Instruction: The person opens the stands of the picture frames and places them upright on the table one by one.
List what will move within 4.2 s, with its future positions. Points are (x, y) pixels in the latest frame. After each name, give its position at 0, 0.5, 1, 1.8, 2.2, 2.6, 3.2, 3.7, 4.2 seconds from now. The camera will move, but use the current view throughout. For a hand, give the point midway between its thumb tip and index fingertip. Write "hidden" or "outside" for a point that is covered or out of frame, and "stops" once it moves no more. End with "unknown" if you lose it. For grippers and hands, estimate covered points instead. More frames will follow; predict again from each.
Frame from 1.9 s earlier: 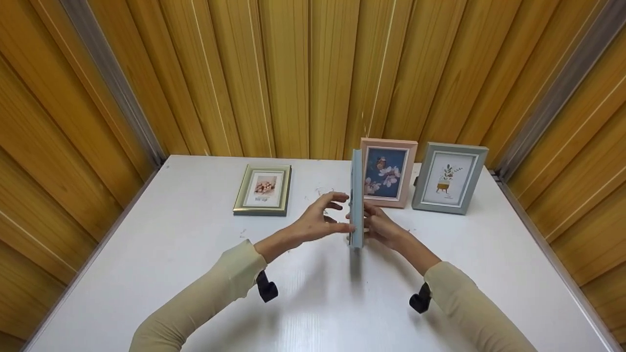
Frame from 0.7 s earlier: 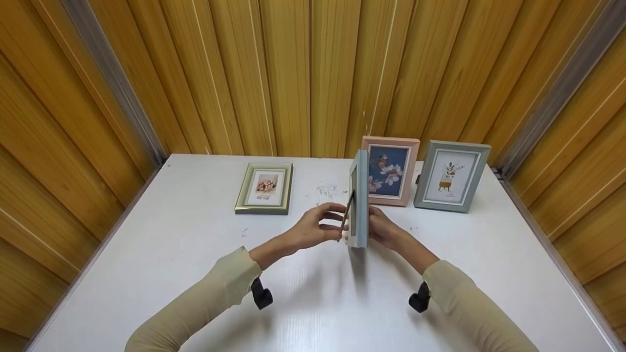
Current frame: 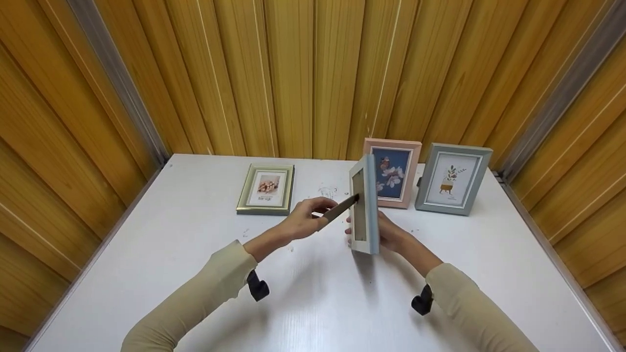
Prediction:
silver-gray picture frame: (365, 205) (361, 205) (350, 204) (335, 201) (327, 197) (325, 192) (323, 175) (324, 165) (325, 171)
left hand: (339, 218) (336, 219) (340, 205) (317, 203) (306, 200) (303, 193) (301, 180) (303, 171) (306, 174)
right hand: (358, 214) (360, 215) (361, 216) (363, 213) (363, 208) (359, 203) (357, 186) stops

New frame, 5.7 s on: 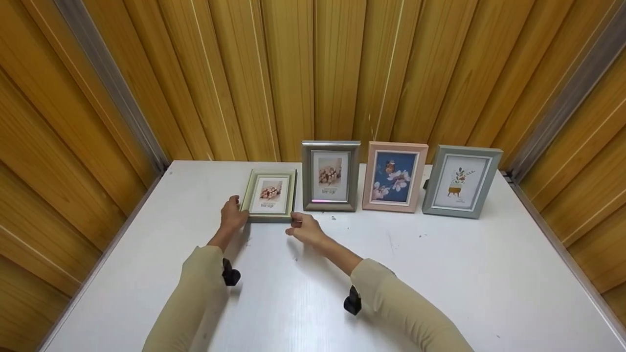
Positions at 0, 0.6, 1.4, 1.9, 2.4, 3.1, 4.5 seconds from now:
pale gold picture frame: (270, 194) (270, 195) (269, 201) (265, 201) (265, 204) (305, 212) (345, 215)
left hand: (245, 207) (245, 202) (245, 217) (247, 223) (250, 227) (287, 235) (328, 236)
right hand: (293, 226) (290, 223) (299, 219) (298, 219) (302, 222) (341, 224) (372, 219)

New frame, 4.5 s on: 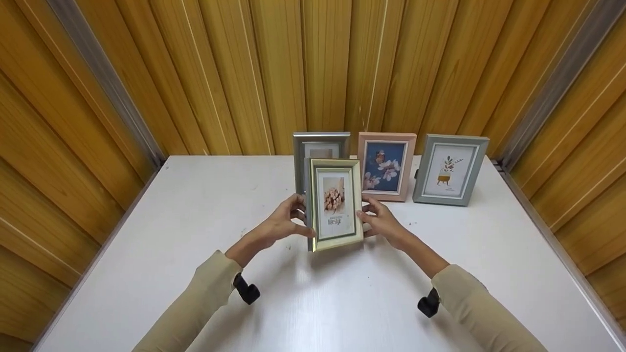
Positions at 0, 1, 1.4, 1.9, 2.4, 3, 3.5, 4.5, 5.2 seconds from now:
pale gold picture frame: (335, 203) (350, 201) (353, 202) (355, 198) (355, 199) (346, 199) (337, 200) (317, 197) (293, 196)
left hand: (318, 224) (351, 224) (353, 229) (339, 225) (333, 219) (337, 207) (320, 205) (294, 201) (270, 201)
right hand: (363, 208) (348, 218) (352, 222) (354, 219) (354, 220) (359, 213) (366, 208) (354, 210) (331, 210)

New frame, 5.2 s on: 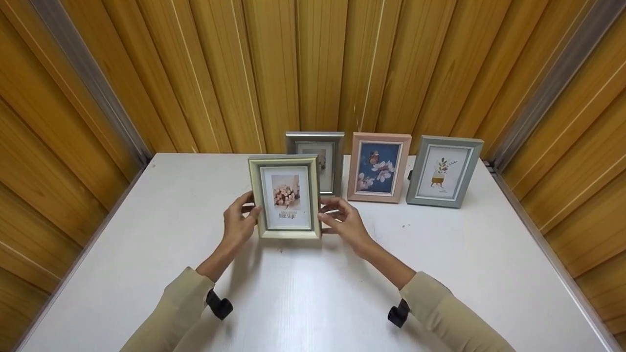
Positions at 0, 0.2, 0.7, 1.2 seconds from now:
pale gold picture frame: (286, 198) (274, 197) (252, 189) (247, 172)
left hand: (261, 202) (251, 202) (230, 195) (228, 180)
right hand: (325, 212) (313, 211) (289, 209) (280, 199)

